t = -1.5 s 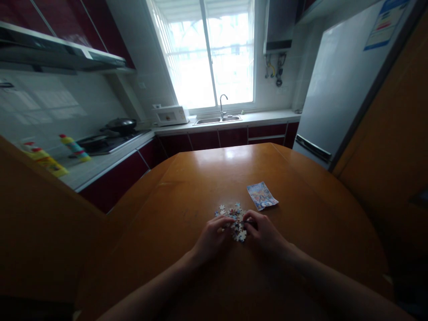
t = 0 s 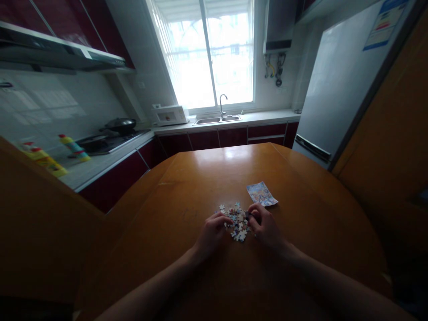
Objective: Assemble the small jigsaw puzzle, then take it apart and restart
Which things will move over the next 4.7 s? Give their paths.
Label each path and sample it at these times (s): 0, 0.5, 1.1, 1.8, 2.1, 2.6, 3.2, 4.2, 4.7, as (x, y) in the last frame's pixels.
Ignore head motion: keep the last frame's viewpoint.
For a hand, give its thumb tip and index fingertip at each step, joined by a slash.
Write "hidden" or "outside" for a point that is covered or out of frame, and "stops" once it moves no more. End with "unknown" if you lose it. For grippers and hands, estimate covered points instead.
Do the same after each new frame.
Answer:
left hand: (225, 224)/(233, 226) (225, 218)/(230, 217) (227, 219)/(231, 214) (237, 231)/(236, 229) (234, 227)/(234, 228) (232, 226)/(234, 226) (230, 218)/(231, 212) (226, 221)/(226, 208) (238, 241)/(242, 217)
right hand: (248, 217)/(249, 216) (247, 217)/(248, 217) (247, 217)/(248, 217) (236, 230)/(239, 228) (237, 228)/(239, 229) (238, 227)/(238, 228) (245, 216)/(240, 214) (253, 224)/(252, 229) (257, 215)/(247, 212)

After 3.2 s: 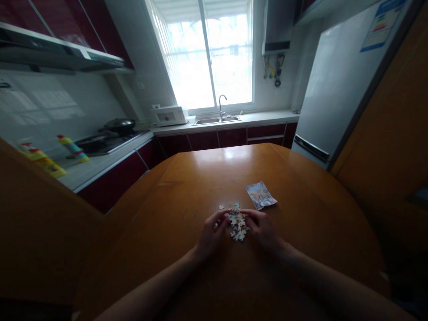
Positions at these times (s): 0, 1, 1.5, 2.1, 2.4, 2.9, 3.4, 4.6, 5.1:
pile of jigsaw puzzle pieces: (237, 223) (237, 223) (241, 226) (236, 232) (242, 240) (229, 228) (217, 225) (179, 215) (173, 227)
left hand: (229, 219)/(231, 213) (226, 221)/(225, 209) (237, 242)/(241, 217) (232, 212)/(231, 202) (250, 225)/(252, 212) (266, 248)/(268, 225) (232, 222)/(235, 210) (145, 196)/(157, 191) (145, 197)/(157, 192)
right hand: (244, 217)/(239, 214) (252, 225)/(251, 230) (256, 215)/(246, 213) (254, 214)/(246, 216) (258, 208)/(252, 211) (259, 206)/(253, 209) (258, 209)/(252, 211) (169, 214)/(186, 203) (169, 216)/(181, 206)

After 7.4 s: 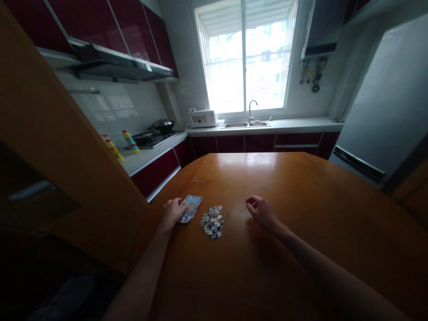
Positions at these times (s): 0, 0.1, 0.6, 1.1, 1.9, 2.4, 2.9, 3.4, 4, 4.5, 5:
pile of jigsaw puzzle pieces: (212, 222) (212, 222) (212, 222) (212, 222) (212, 222) (212, 222) (212, 222) (214, 219) (239, 224) (285, 242) (281, 240)
puzzle reference picture sheet: (190, 208) (191, 208) (188, 208) (188, 208) (197, 198) (272, 198) (309, 210) (330, 207) (348, 209) (344, 209) (342, 213)
left hand: (186, 205)/(183, 198) (189, 202)/(186, 194) (266, 229)/(264, 213) (266, 228)/(266, 214) (199, 203)/(194, 202) (264, 205)/(262, 208) (277, 217)/(280, 215) (216, 204)/(215, 196) (245, 221)/(243, 210) (293, 234)/(293, 218) (279, 235)/(285, 224)
right hand: (248, 204)/(246, 205) (255, 207)/(253, 207) (273, 225)/(271, 210) (272, 226)/(271, 211) (273, 224)/(271, 210) (276, 216)/(272, 201) (311, 205)/(306, 203) (330, 202)/(330, 195) (321, 198)/(318, 195) (330, 207)/(321, 200) (307, 208)/(300, 205)

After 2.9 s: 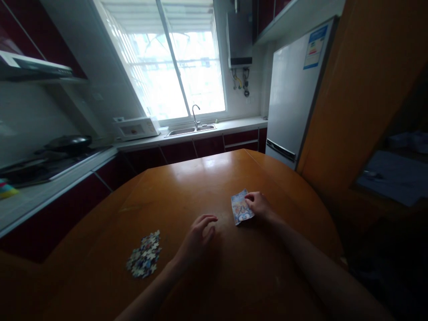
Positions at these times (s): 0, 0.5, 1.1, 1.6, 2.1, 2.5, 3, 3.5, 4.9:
pile of jigsaw puzzle pieces: (144, 256) (148, 256) (180, 249) (223, 248) (218, 249) (215, 251) stops
puzzle reference picture sheet: (242, 207) (259, 197) (268, 195) (269, 195) (268, 199) stops
left hand: (213, 226)/(217, 222) (147, 236)/(150, 226) (186, 241)/(186, 228) (230, 237)/(230, 220) (217, 244)/(222, 230) (209, 237)/(214, 231) (209, 238)/(208, 234) (198, 227)/(197, 222) (195, 229)/(199, 227)
right hand: (246, 200)/(243, 200) (260, 192)/(261, 186) (251, 191)/(250, 189) (260, 196)/(256, 192) (242, 205)/(237, 204) (221, 230)/(219, 230) (222, 230)/(221, 230) (224, 224)/(223, 226) (235, 216)/(227, 216)

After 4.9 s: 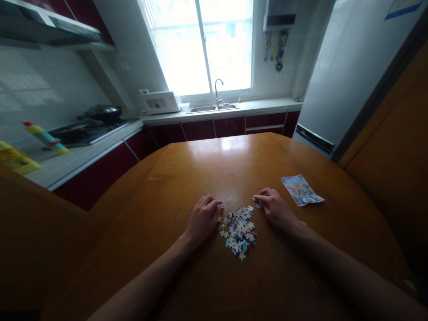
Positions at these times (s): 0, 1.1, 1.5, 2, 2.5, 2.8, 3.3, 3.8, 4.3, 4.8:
left hand: (218, 207)/(222, 206) (215, 218)/(221, 219) (226, 222)/(231, 217) (224, 218)/(232, 214) (225, 217)/(232, 209) (226, 219)/(233, 211) (222, 212)/(228, 203) (223, 214)/(227, 210) (224, 215)/(228, 212) (222, 208)/(222, 211)
right hand: (262, 202)/(252, 201) (262, 210)/(263, 214) (252, 215)/(248, 215) (251, 201)/(251, 205) (251, 204)/(246, 206) (248, 210)/(242, 214) (249, 204)/(248, 208) (251, 198)/(251, 202) (251, 198)/(250, 202) (249, 201)/(249, 205)

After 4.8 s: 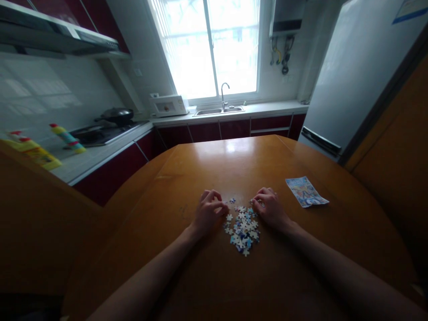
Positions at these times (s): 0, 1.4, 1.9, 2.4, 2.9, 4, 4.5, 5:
left hand: (228, 207)/(227, 210) (232, 215)/(236, 213) (230, 213)/(235, 212) (232, 214)/(232, 213) (231, 208)/(232, 210) (229, 216)/(230, 215) (230, 215)/(228, 216) (234, 217)/(235, 219)
right hand: (253, 201)/(253, 205) (248, 211)/(241, 212) (248, 208)/(242, 207) (250, 205)/(244, 205) (250, 204)/(245, 205) (258, 210)/(257, 214) (254, 208)/(252, 210) (241, 216)/(240, 220)

